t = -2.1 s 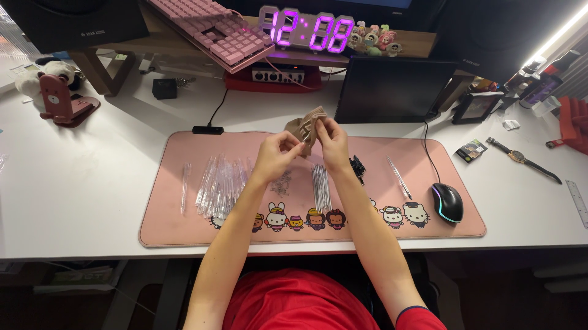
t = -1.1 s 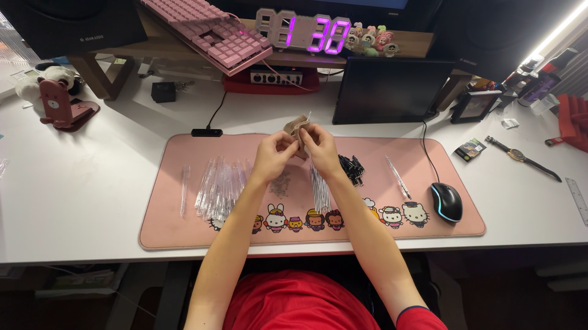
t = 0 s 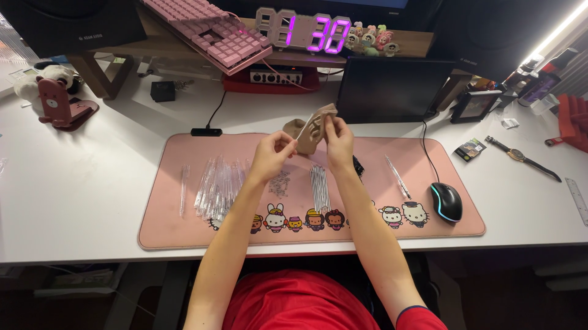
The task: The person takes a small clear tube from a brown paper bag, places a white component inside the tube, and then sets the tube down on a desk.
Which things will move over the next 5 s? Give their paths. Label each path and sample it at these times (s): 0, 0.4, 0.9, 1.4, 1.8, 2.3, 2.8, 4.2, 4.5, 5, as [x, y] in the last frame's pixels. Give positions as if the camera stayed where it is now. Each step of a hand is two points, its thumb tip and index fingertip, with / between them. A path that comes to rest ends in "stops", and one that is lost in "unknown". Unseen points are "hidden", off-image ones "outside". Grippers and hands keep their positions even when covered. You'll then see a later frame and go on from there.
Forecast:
brown cloth: [310, 130] [298, 133] [301, 129] [304, 126] [293, 133] stops
white pen refill: [304, 127] [301, 124] [300, 136] [288, 117] [282, 114] [309, 129] [318, 126] [326, 125] [325, 125] [330, 124]
clear pen barrel: [184, 191] [184, 191] [184, 191] [184, 191] [184, 191] [184, 191] hidden [204, 144] [281, 142] [295, 162]
left hand: [297, 143]/[297, 145] [297, 143]/[298, 143] [301, 143]/[300, 145] [285, 135]/[285, 138] [280, 130]/[281, 133] [302, 147]/[302, 146] [207, 139]/[200, 139] [208, 141]/[198, 137] [285, 139]/[285, 132] [299, 145]/[303, 142]
right hand: [326, 117]/[322, 118] [296, 132]/[296, 133] [305, 120]/[303, 126] [313, 101]/[314, 103] [286, 144]/[290, 138] [308, 128]/[305, 128] [323, 120]/[320, 120] [330, 121]/[330, 115] [331, 120]/[332, 114] [337, 119]/[344, 107]

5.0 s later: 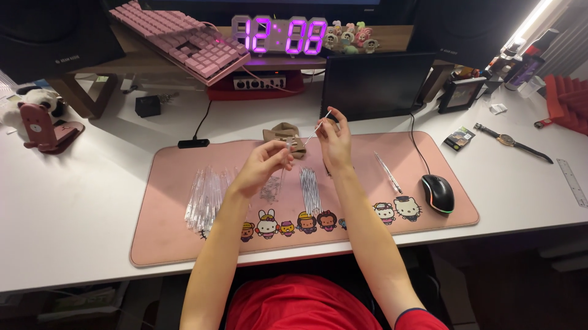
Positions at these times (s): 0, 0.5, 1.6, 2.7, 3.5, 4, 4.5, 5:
white pen refill: [318, 126] [312, 132] [310, 131] [307, 133] [289, 146] [276, 160] stops
clear pen barrel: [283, 169] [278, 169] [281, 170] [278, 172] [276, 170] [271, 166] stops
right hand: [324, 121]/[330, 108] [320, 122]/[325, 108] [321, 120]/[327, 108] [318, 121]/[323, 110] [297, 132]/[298, 122] [289, 136]/[286, 133] stops

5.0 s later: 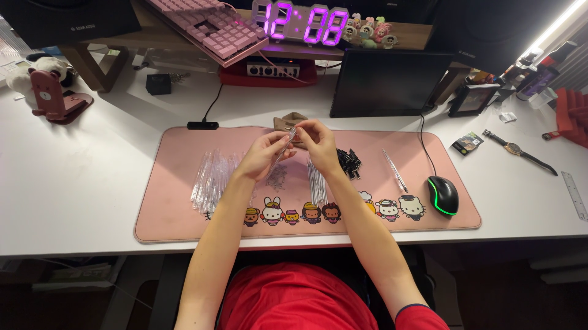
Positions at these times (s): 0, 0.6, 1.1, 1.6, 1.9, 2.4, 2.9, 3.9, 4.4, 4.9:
white pen refill: [283, 149] [283, 149] [282, 149] [282, 148] [275, 144] [179, 150] [178, 177] [183, 181] stops
clear pen barrel: [280, 154] [280, 153] [279, 153] [279, 153] [275, 144] [179, 150] [178, 177] [183, 181] stops
small black pen cap: hidden hidden hidden hidden hidden hidden hidden [354, 152] [357, 150] [364, 144]
left hand: [289, 137]/[294, 134] [288, 135]/[293, 132] [286, 133]/[291, 130] [287, 132]/[291, 129] [281, 128]/[283, 122] [184, 133]/[179, 129] [184, 162]/[176, 161] stops
right hand: [297, 128]/[295, 123] [297, 129]/[294, 124] [295, 129]/[292, 116] [293, 130]/[289, 120] [312, 120]/[306, 110] [359, 153]/[365, 155] [356, 156]/[360, 160] [352, 156]/[355, 155] [356, 155]/[360, 154] [359, 150]/[362, 151]

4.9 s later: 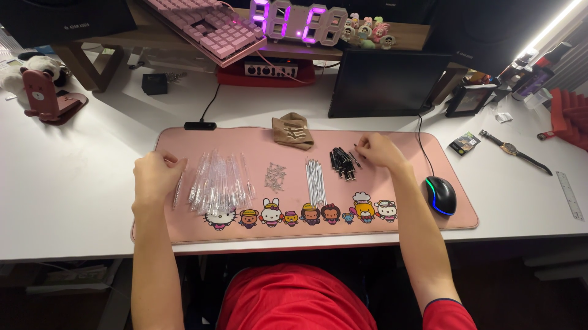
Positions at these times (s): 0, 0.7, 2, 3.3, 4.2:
small black pen cap: [362, 144] [287, 118] hidden hidden hidden
left hand: [185, 164]/[175, 164] [289, 131]/[285, 129] [293, 132]/[294, 135] [291, 126]/[294, 128] [287, 123]/[289, 126]
right hand: [358, 151]/[360, 151] [287, 114]/[290, 111] [294, 120]/[291, 119] [298, 120]/[297, 122] [294, 123]/[293, 124]

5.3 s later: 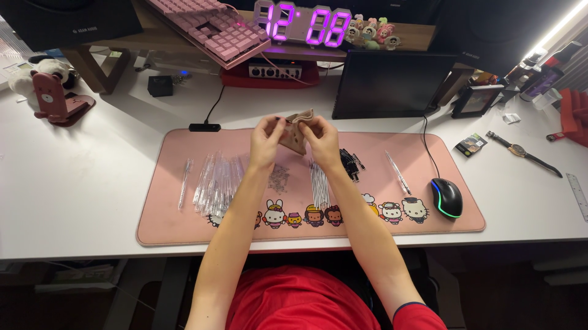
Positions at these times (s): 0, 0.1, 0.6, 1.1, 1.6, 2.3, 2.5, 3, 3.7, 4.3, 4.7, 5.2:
small black pen cap: [281, 120] [280, 120] [290, 125] [301, 131] stops
left hand: [285, 118]/[284, 116] [278, 115]/[279, 114] [307, 130]/[303, 132] [303, 134]/[299, 131] [296, 129]/[300, 131] [297, 130]/[294, 130] [297, 130]/[295, 129] [297, 131]/[295, 128] [296, 126]/[297, 131] [295, 125]/[295, 125] [289, 121]/[290, 119] [297, 127]/[298, 126]

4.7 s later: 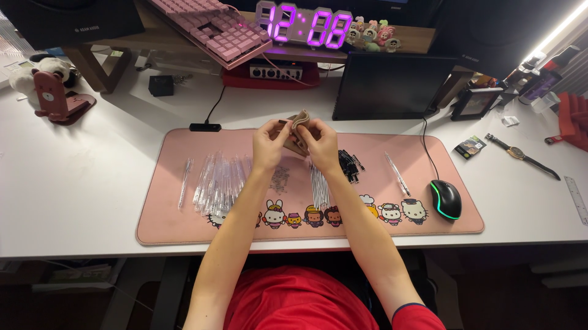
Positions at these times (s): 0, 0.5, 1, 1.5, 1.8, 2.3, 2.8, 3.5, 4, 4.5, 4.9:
small black pen cap: [298, 129] [298, 130] [284, 118] [292, 124] hidden hidden hidden hidden hidden hidden hidden
left hand: [291, 122]/[291, 120] [299, 128]/[299, 126] [281, 119]/[282, 117] [294, 125]/[295, 122] [299, 128]/[296, 123] [297, 127]/[298, 131] [297, 126]/[297, 127] [293, 123]/[292, 126] [292, 124]/[291, 126] [289, 120]/[290, 124] [287, 118]/[288, 123]
right hand: [297, 124]/[298, 128] [304, 120]/[302, 125] [306, 119]/[304, 125] [308, 117]/[304, 123] [303, 120]/[301, 126] stops

